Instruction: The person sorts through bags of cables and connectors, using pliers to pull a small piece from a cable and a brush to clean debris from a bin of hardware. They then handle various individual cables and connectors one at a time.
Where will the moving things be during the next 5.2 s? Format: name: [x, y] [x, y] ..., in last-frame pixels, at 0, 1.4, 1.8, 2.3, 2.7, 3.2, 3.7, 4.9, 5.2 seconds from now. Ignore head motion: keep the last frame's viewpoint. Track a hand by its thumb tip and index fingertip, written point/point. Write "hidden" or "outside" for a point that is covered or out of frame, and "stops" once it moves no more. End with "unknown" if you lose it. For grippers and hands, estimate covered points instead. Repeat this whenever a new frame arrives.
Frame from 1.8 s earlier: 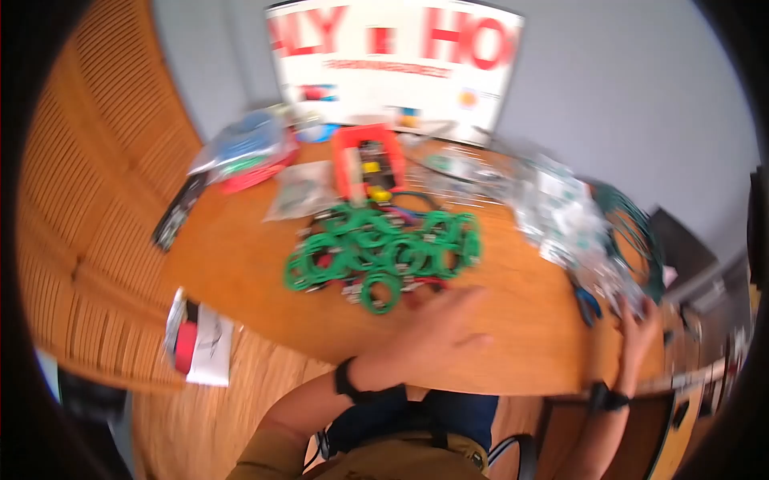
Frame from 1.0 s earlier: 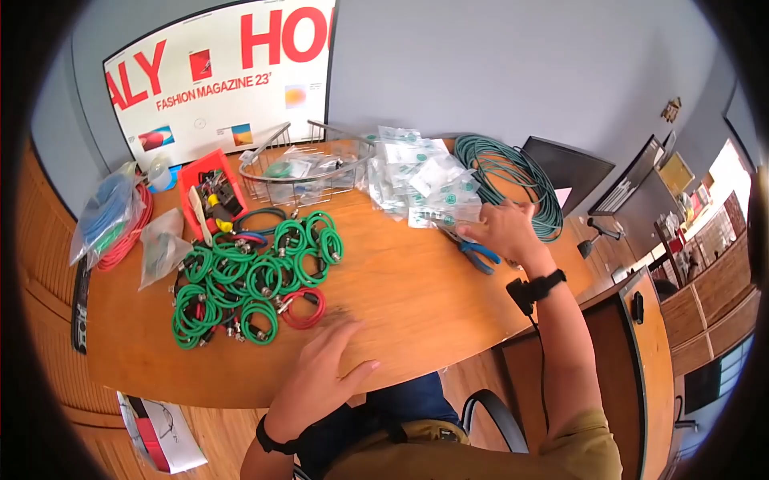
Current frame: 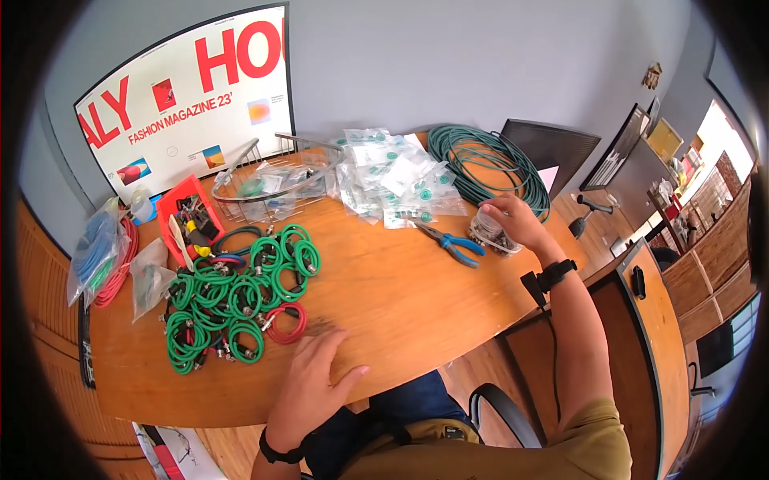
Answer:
red plastic hardware bin: [191, 221] [189, 216] [171, 183] [353, 250] [380, 289] stops
cream-handled wire brush: [180, 241] [180, 241] [153, 209] [342, 298] [375, 328] stops
yellow and black screwdriver: [197, 239] [197, 239] [172, 206] [381, 293] [407, 332] stops
black cable stripper tool: [208, 228] [208, 228] [186, 192] [397, 271] [417, 315] stops
left hand: [365, 370]/[345, 335] [349, 396]/[332, 359] [341, 389]/[329, 360] [347, 378]/[325, 350] [396, 385]/[341, 322] [396, 380]/[350, 322] [393, 378]/[349, 324] stops
right hand: [486, 209]/[485, 205] [199, 196]/[207, 188] [188, 163]/[202, 157] [388, 232]/[388, 215] [417, 280]/[416, 266] [493, 228]/[496, 201] [483, 231]/[497, 206] [492, 217]/[496, 209] [504, 211]/[500, 207]

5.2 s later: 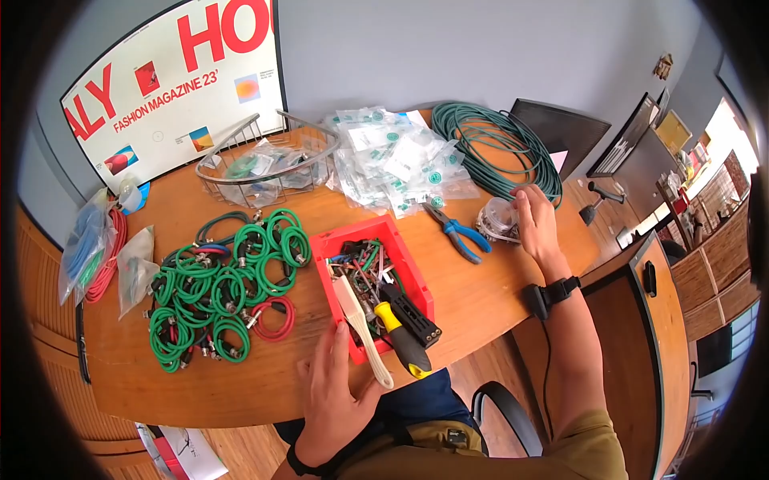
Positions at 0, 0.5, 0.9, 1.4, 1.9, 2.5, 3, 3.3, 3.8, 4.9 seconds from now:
red plastic hardware bin: [371, 286] [371, 286] [371, 286] [371, 286] [367, 299] [346, 291] [341, 299] stops
cream-handled wire brush: [361, 328] [361, 328] [361, 328] [361, 328] [361, 328] [338, 338] [341, 337] [337, 341] [334, 345] [310, 360]
yellow and black screwdriver: [399, 336] [399, 336] [399, 336] [399, 336] [399, 336] [376, 334] [458, 241] [464, 217] [435, 229] [377, 344]
black cable stripper tool: [411, 314] [411, 314] [411, 314] [411, 314] [411, 314] [384, 313] [438, 265] [444, 235] [413, 236] [412, 238]
blue-handled pliers: [458, 230] [458, 230] [458, 230] [458, 230] [461, 252] [466, 257] stops
left hand: [385, 380]/[339, 325] [384, 379]/[339, 325] [384, 379]/[339, 324] [379, 380]/[347, 331] [375, 377]/[348, 345] [353, 370]/[329, 332] [361, 368]/[353, 332] [356, 368]/[345, 335] [354, 369]/[342, 341] [320, 384]/[300, 351]
right hand: [516, 197]/[512, 192] [491, 217]/[506, 199] [492, 213]/[505, 190] [491, 229]/[505, 205] [477, 279]/[484, 267] [412, 355]/[381, 331] [479, 260]/[478, 230] [483, 226]/[478, 208] [451, 246]/[449, 218] [409, 362]/[378, 341]

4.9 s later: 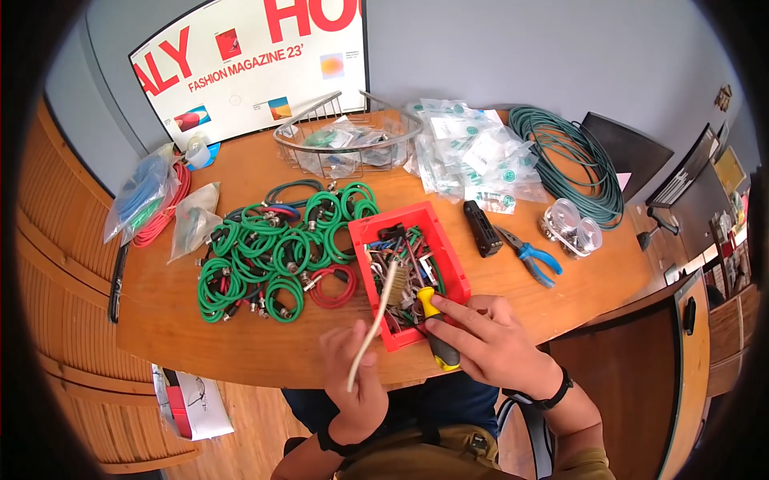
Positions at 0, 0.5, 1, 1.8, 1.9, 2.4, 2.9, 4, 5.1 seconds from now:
cream-handled wire brush: [376, 322] [375, 308] [385, 315] [370, 309] [370, 308] [365, 308] [337, 306] [457, 328] [427, 221]
yellow and black screwdriver: [436, 323] [442, 324] [441, 320] [446, 350] [457, 345] [456, 351] [485, 314] [482, 270] [482, 270]
left hand: [370, 353]/[358, 318] [340, 334]/[347, 302] [355, 339]/[354, 305] [358, 336]/[360, 308] [358, 337]/[360, 308] [354, 334]/[355, 302] [325, 330]/[329, 293] [442, 366]/[461, 343] [378, 268]/[360, 222]
right hand: [460, 348]/[437, 320] [454, 394]/[459, 325] [438, 362]/[439, 320] [439, 372]/[453, 352] [441, 370]/[457, 347] [443, 375]/[459, 352] [475, 335]/[488, 311] [463, 334]/[478, 325] [433, 254]/[440, 229]

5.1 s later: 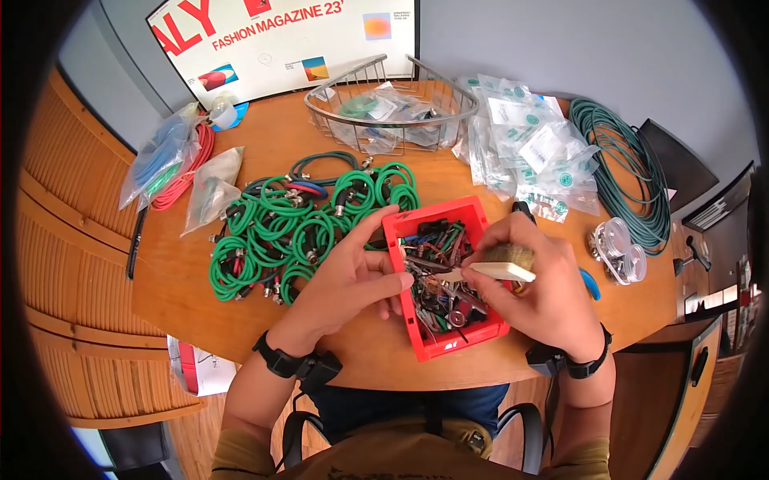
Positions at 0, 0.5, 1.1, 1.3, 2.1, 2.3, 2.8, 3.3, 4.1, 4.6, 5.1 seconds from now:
cream-handled wire brush: [484, 271] [537, 247] [492, 281] [479, 293] [493, 286] [516, 301] [499, 289] [469, 302] [526, 274] [503, 294] [501, 304]
left hand: [410, 279]/[395, 214] [409, 278]/[396, 213] [409, 273]/[395, 211] [411, 274]/[397, 211] [412, 275]/[394, 210] [410, 275]/[393, 210] [411, 274]/[393, 209] [411, 276]/[389, 209] [428, 320]/[410, 214] [421, 319]/[425, 293] [427, 320]/[417, 300]
right hand: [476, 277]/[489, 250] [527, 249]/[550, 222] [473, 286]/[485, 254] [466, 295]/[475, 260] [473, 289]/[488, 261] [484, 314]/[511, 283] [472, 298]/[505, 278] [479, 294]/[478, 274] [497, 294]/[522, 263] [485, 297]/[520, 275] [490, 298]/[508, 283]

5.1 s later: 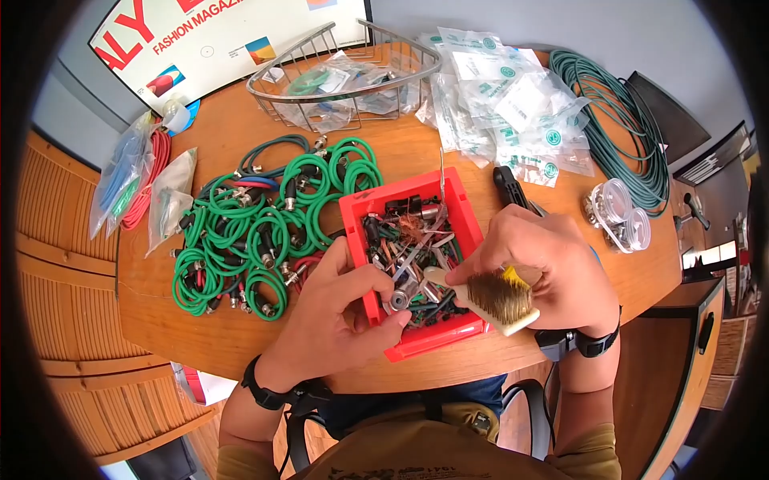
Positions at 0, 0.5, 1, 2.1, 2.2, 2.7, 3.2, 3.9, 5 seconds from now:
cream-handled wire brush: [484, 302] [465, 296] [482, 305] [499, 303] [504, 299] [467, 300] [473, 276] [468, 279] [456, 285]
right hand: [471, 295]/[491, 277] [472, 274]/[477, 262] [470, 306]/[490, 281] [500, 295]/[501, 279] [492, 296]/[503, 271] [453, 291]/[483, 277] [470, 262]/[494, 249] [473, 270]/[481, 249] [447, 290]/[455, 257]

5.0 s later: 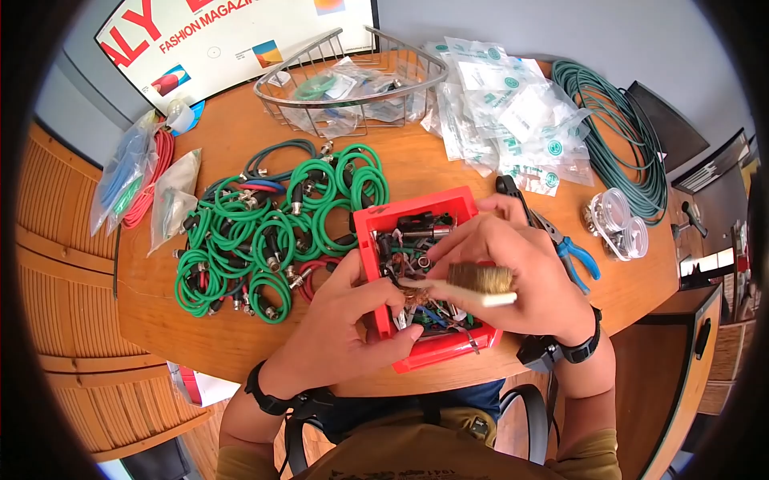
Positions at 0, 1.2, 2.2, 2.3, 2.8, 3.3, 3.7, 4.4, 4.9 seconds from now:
cream-handled wire brush: [461, 290] [471, 263] [501, 262] [495, 255] [486, 269] [493, 257] [485, 271] [457, 267] [456, 262]
left hand: [413, 337]/[395, 315] [418, 336]/[400, 313] [419, 345]/[398, 317] stops
right hand: [453, 295]/[461, 264] [457, 271]/[477, 249] [470, 274]/[482, 250] [473, 257]/[484, 234] [472, 284]/[473, 255] [471, 269]/[477, 243] [466, 279]/[473, 256] [445, 267]/[464, 250] [449, 267]/[461, 245]

